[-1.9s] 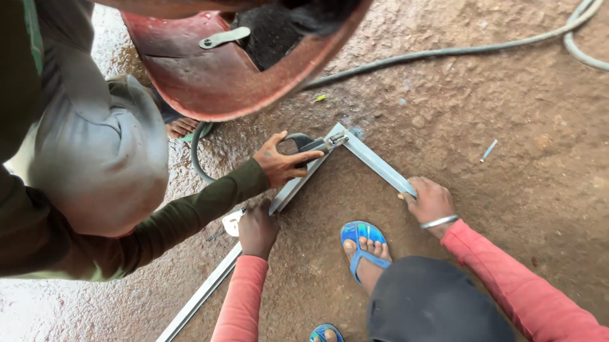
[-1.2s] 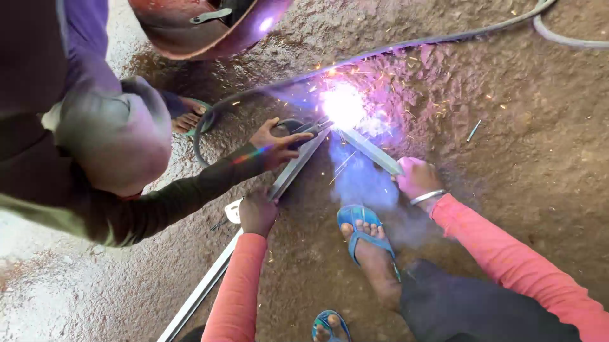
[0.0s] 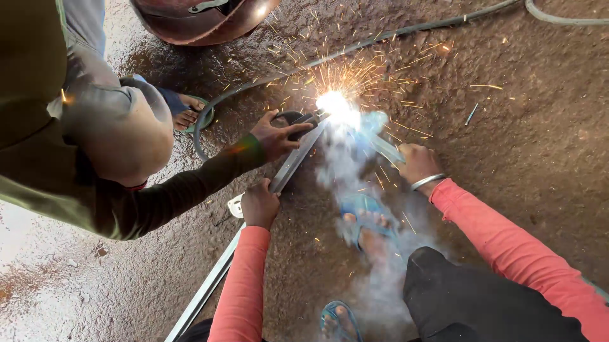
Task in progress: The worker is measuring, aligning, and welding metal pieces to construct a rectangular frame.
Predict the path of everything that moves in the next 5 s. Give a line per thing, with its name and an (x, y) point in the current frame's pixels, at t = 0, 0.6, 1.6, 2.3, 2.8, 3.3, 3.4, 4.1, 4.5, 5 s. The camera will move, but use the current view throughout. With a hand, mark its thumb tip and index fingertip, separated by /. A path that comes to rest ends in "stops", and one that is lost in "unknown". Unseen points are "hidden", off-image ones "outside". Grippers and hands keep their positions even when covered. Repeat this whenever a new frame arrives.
white tape measure: (236, 206) (236, 206) (236, 206) (236, 206) (246, 212) (250, 205) (246, 220) (243, 265) (245, 262) (240, 260)
rectangular metal frame: (278, 185) (279, 185) (254, 212) (252, 215) (272, 215) (237, 261) (235, 260) (224, 274) stops
left hand: (279, 192)/(270, 185) (279, 191)/(272, 185) (275, 190)/(269, 182) (273, 193)/(261, 179) (238, 271)/(220, 257) outside outside outside outside outside
right hand: (394, 162)/(401, 154) (394, 164)/(400, 155) (389, 162)/(396, 152) (383, 159)/(388, 140) (241, 229)/(218, 216) (245, 224)/(230, 212) (240, 242)/(226, 233) (241, 292)/(224, 286) (242, 288)/(222, 280) (237, 289)/(221, 280)

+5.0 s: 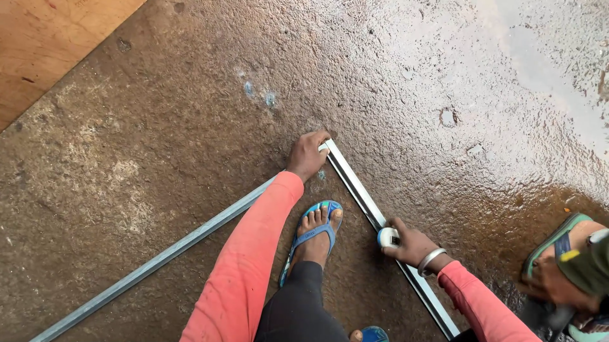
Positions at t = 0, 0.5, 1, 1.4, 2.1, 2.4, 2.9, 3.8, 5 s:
white tape measure: (388, 238) (361, 215) (363, 178) (295, 187) (334, 168) (340, 170) (340, 174) (331, 157) (338, 132)
rectangular metal frame: (358, 190) (172, 249) (172, 249) (172, 249) (172, 249) (172, 249) (172, 249) (172, 249) (352, 197)
left hand: (326, 149)/(327, 138) (348, 204)/(355, 216) (179, 243)/(178, 233) (187, 234)/(197, 233) (95, 316)/(105, 306) (105, 311)/(123, 301) (98, 316)/(108, 310) (119, 290)/(132, 284) (314, 140)/(317, 140)
right hand: (385, 252)/(388, 227) (352, 218)/(367, 209) (363, 181)/(355, 172) (286, 204)/(275, 190) (328, 179)/(315, 166) (333, 184)/(320, 172) (332, 186)/(321, 173) (323, 168)/(313, 155) (337, 138)/(325, 135)

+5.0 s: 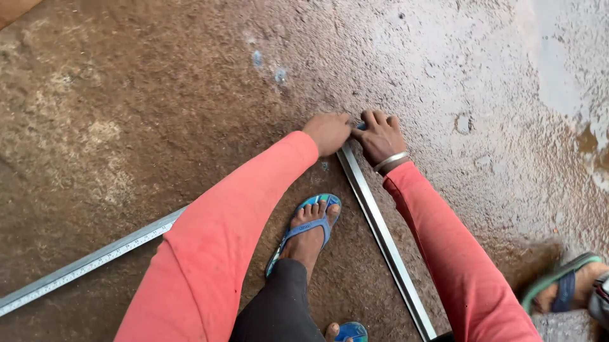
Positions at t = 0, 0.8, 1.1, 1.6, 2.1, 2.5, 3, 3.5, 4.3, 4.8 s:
white tape measure: (360, 126) (343, 203) (346, 209) (374, 235) (355, 220) (346, 204) (387, 242) (381, 228) (338, 125) (321, 118)
rectangular metal frame: (366, 199) (355, 162) (355, 165) (375, 187) (375, 187) (375, 187) (375, 187) (375, 187) (375, 187) (364, 183)
left hand: (338, 134)/(340, 134) (337, 140)/(341, 126) (338, 139)/(330, 135) (357, 147)/(357, 136) (371, 234)/(369, 207) (358, 216)/(353, 208) (395, 254)/(386, 243) (386, 237)/(379, 227) (345, 140)/(342, 131) (323, 128)/(321, 124)
right hand: (364, 136)/(350, 130) (349, 206)/(338, 191) (344, 213)/(344, 206) (366, 236)/(364, 232) (366, 211)/(360, 214) (311, 297)/(308, 294) (333, 314)/(330, 304) (348, 323)/(345, 312) (339, 248)/(343, 232) (300, 162)/(295, 151)

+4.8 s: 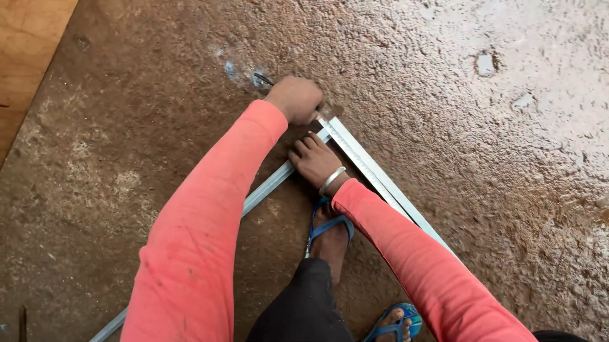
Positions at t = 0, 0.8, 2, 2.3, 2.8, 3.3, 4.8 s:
white tape measure: (309, 107) (306, 111) (305, 111) (305, 110) (305, 111) (305, 111) (296, 120)
left hand: (313, 118)/(312, 113) (313, 118)/(311, 112) (312, 120)/(311, 112) (313, 120)/(312, 113) (312, 120)/(311, 111) (311, 119)/(310, 112) (300, 119)/(296, 109)
right hand: (299, 161)/(291, 150) (296, 158)/(293, 152) (296, 158)/(291, 153) (297, 159)/(290, 152) (296, 158)/(291, 152) (298, 159)/(294, 153) (288, 169)/(283, 158)

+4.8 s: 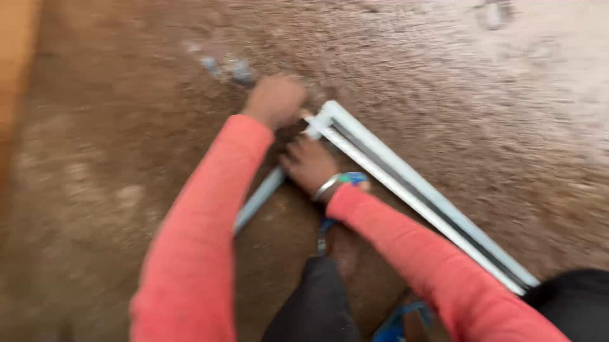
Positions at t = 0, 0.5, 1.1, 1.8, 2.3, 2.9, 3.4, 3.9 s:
rectangular metal frame: (385, 157) (378, 150) (376, 147) (379, 146) (379, 146) (379, 146) (379, 146) (375, 144)
left hand: (300, 108)/(294, 97) (304, 114)/(296, 102) (303, 112)/(296, 102) (304, 110)/(298, 100) (304, 112)/(297, 101) (306, 111)/(297, 101) (307, 113)/(302, 103) (309, 127)/(306, 115)

